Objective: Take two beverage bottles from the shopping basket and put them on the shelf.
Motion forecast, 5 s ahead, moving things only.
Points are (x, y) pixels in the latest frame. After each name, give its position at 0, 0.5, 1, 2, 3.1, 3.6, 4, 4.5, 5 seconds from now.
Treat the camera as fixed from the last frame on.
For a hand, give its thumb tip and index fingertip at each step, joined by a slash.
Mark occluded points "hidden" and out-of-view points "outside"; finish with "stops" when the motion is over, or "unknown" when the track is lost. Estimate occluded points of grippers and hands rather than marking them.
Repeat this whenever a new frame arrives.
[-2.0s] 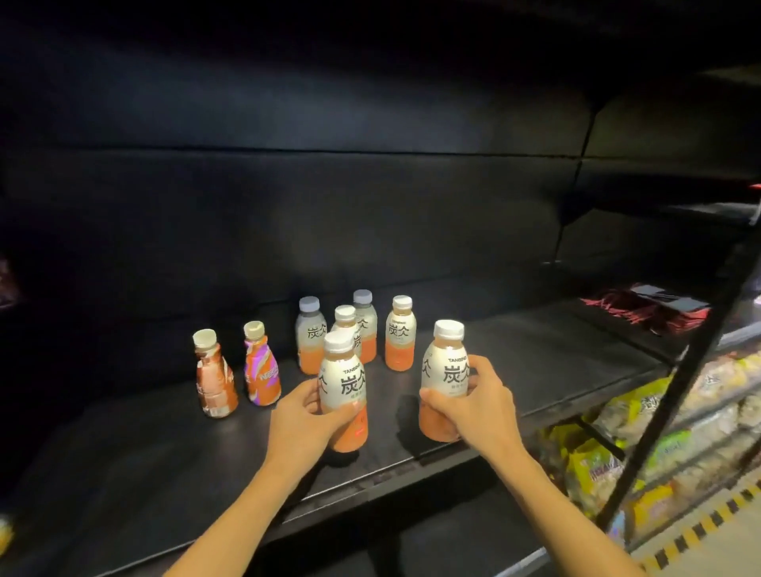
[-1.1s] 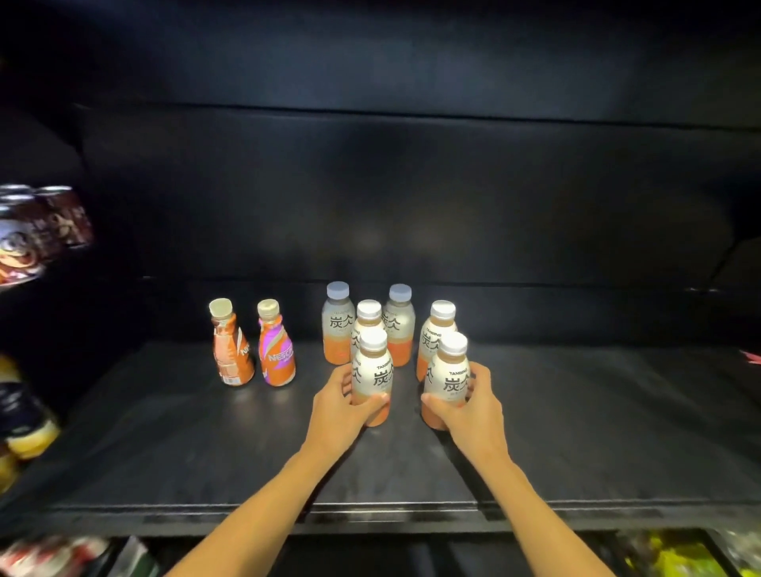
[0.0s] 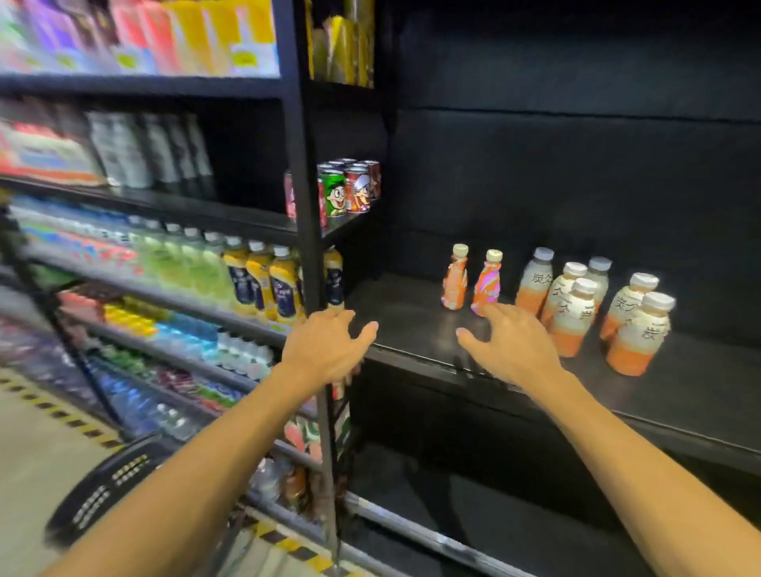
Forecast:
white and orange coffee bottle: hidden hidden hidden hidden (145, 529) (143, 548) (132, 514) (51, 426) outside
slim Nescafe bottle with purple label: hidden hidden hidden (165, 502) (165, 502) (166, 511) (159, 491) (104, 402) (39, 290)
left hand: (375, 322)/(352, 312) (92, 384)/(65, 377) outside (5, 411)/outside (145, 526)/(132, 525) (147, 544)/(143, 539) (141, 519)/(125, 515) (71, 428)/(48, 420) outside
right hand: (459, 327)/(477, 308) (188, 358)/(210, 326) (73, 350)/(94, 324) (73, 388)/(91, 368) (167, 512)/(170, 490) (180, 511)/(173, 501) (158, 490)/(161, 481) (102, 400)/(107, 388) (36, 274)/(36, 264)

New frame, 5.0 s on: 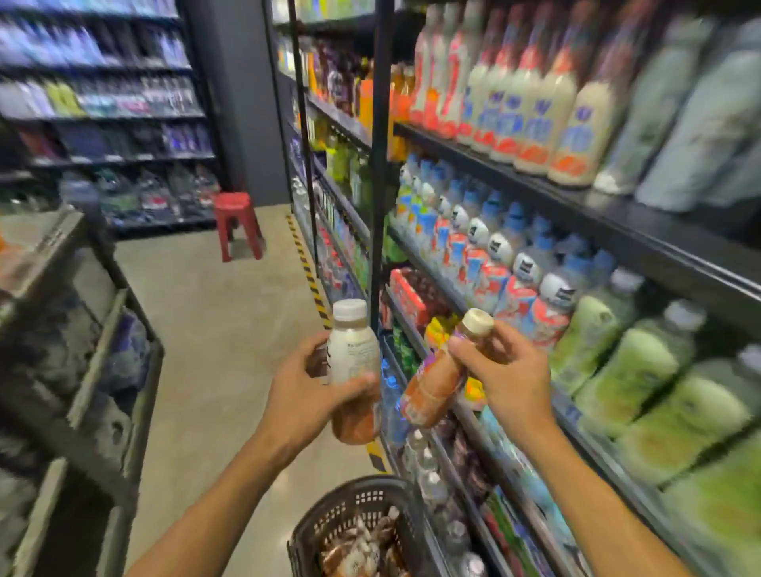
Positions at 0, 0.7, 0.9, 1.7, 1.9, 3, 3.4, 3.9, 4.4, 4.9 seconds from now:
white and orange coffee bottle: (354, 371) outside hidden hidden hidden hidden hidden hidden hidden hidden
slim Nescafe bottle with purple label: (442, 371) outside hidden hidden hidden hidden hidden hidden hidden hidden
left hand: (371, 384)/(347, 339) (759, 567)/(760, 433) unknown

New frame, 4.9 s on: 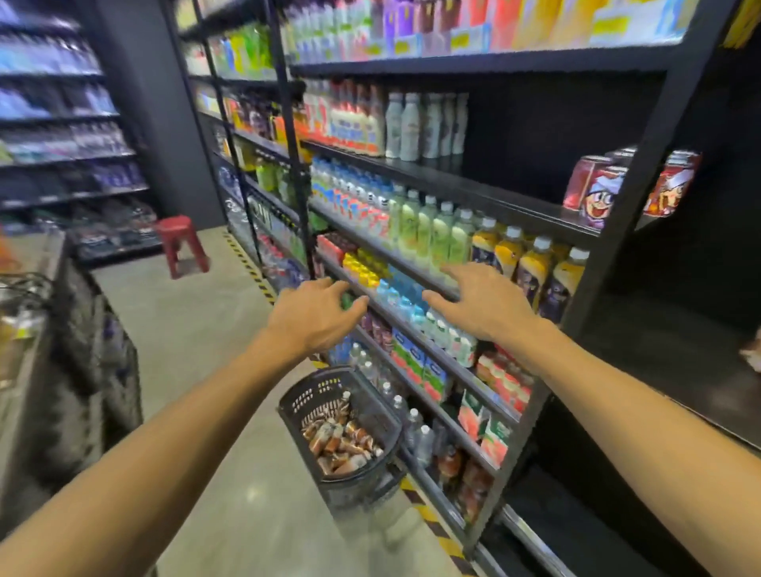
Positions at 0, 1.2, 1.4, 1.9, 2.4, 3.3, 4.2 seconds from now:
white and orange coffee bottle: hidden (348, 466) (348, 466) (348, 466) (348, 466) (350, 467) (331, 423)
white and orange coffee bottle: hidden (361, 474) (361, 474) (361, 474) (361, 474) (362, 478) (352, 424)
left hand: (367, 298)/(345, 288) (281, 273)/(267, 272) (284, 276)/(275, 277) (303, 315)/(296, 311) (324, 395)/(318, 391) (352, 475)/(345, 464) (337, 428)/(326, 423)
right hand: (425, 290)/(444, 264) (317, 267)/(330, 260) (316, 276)/(331, 273) (335, 313)/(345, 312) (348, 396)/(356, 388) (368, 478)/(369, 467) (352, 427)/(359, 419)

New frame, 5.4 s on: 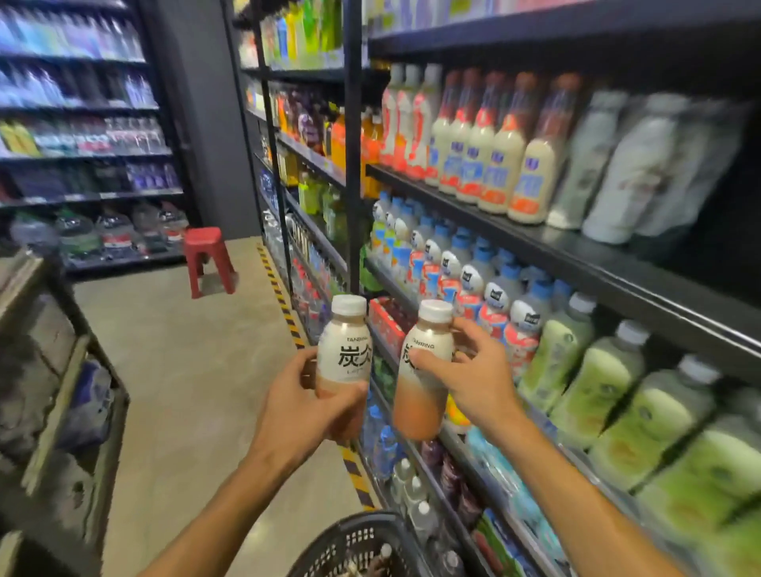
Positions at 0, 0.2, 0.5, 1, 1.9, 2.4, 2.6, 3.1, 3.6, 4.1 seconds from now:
white and orange coffee bottle: (344, 369) (367, 344) (531, 393) hidden hidden hidden hidden hidden hidden hidden
white and orange coffee bottle: (423, 370) (480, 360) outside hidden hidden hidden hidden hidden hidden hidden
left hand: (363, 393)/(339, 357) (387, 379)/(362, 330) (549, 448)/(521, 368) unknown
right hand: (411, 359)/(429, 326) (465, 341)/(496, 304) (740, 437)/outside unknown

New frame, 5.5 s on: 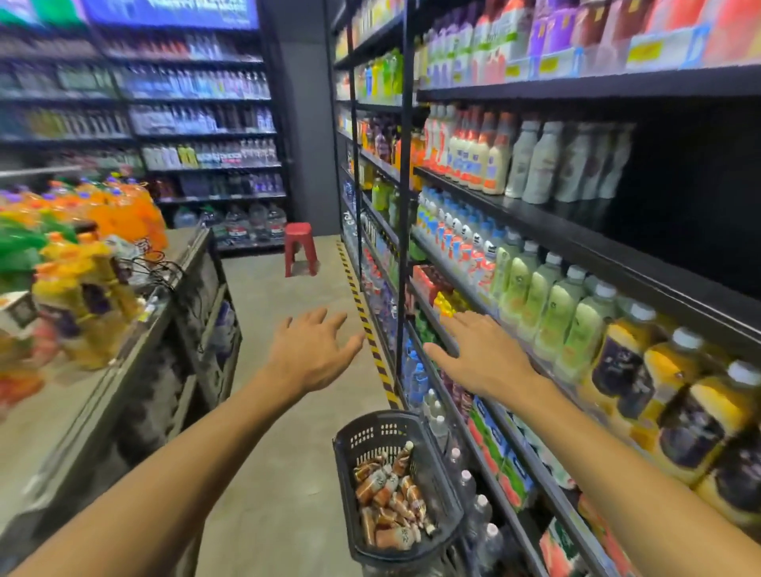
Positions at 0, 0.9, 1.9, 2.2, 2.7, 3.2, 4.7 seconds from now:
white and orange coffee bottle: (373, 483) (373, 483) (373, 483) (373, 483) (375, 486) (385, 470) (382, 248)
slim brown Nescafe bottle: hidden (416, 507) (416, 507) (416, 507) (411, 503) (407, 479) (423, 239)
left hand: (362, 330)/(343, 312) (353, 319)/(345, 313) (386, 459)/(379, 445) (384, 482)/(376, 466) (376, 489)/(377, 470) (391, 472)/(381, 453) (386, 238)/(380, 220)
right hand: (426, 342)/(442, 312) (399, 323)/(414, 317) (402, 465)/(412, 453) (400, 497)/(411, 483) (402, 506)/(411, 481) (393, 476)/(408, 466) (413, 235)/(419, 238)

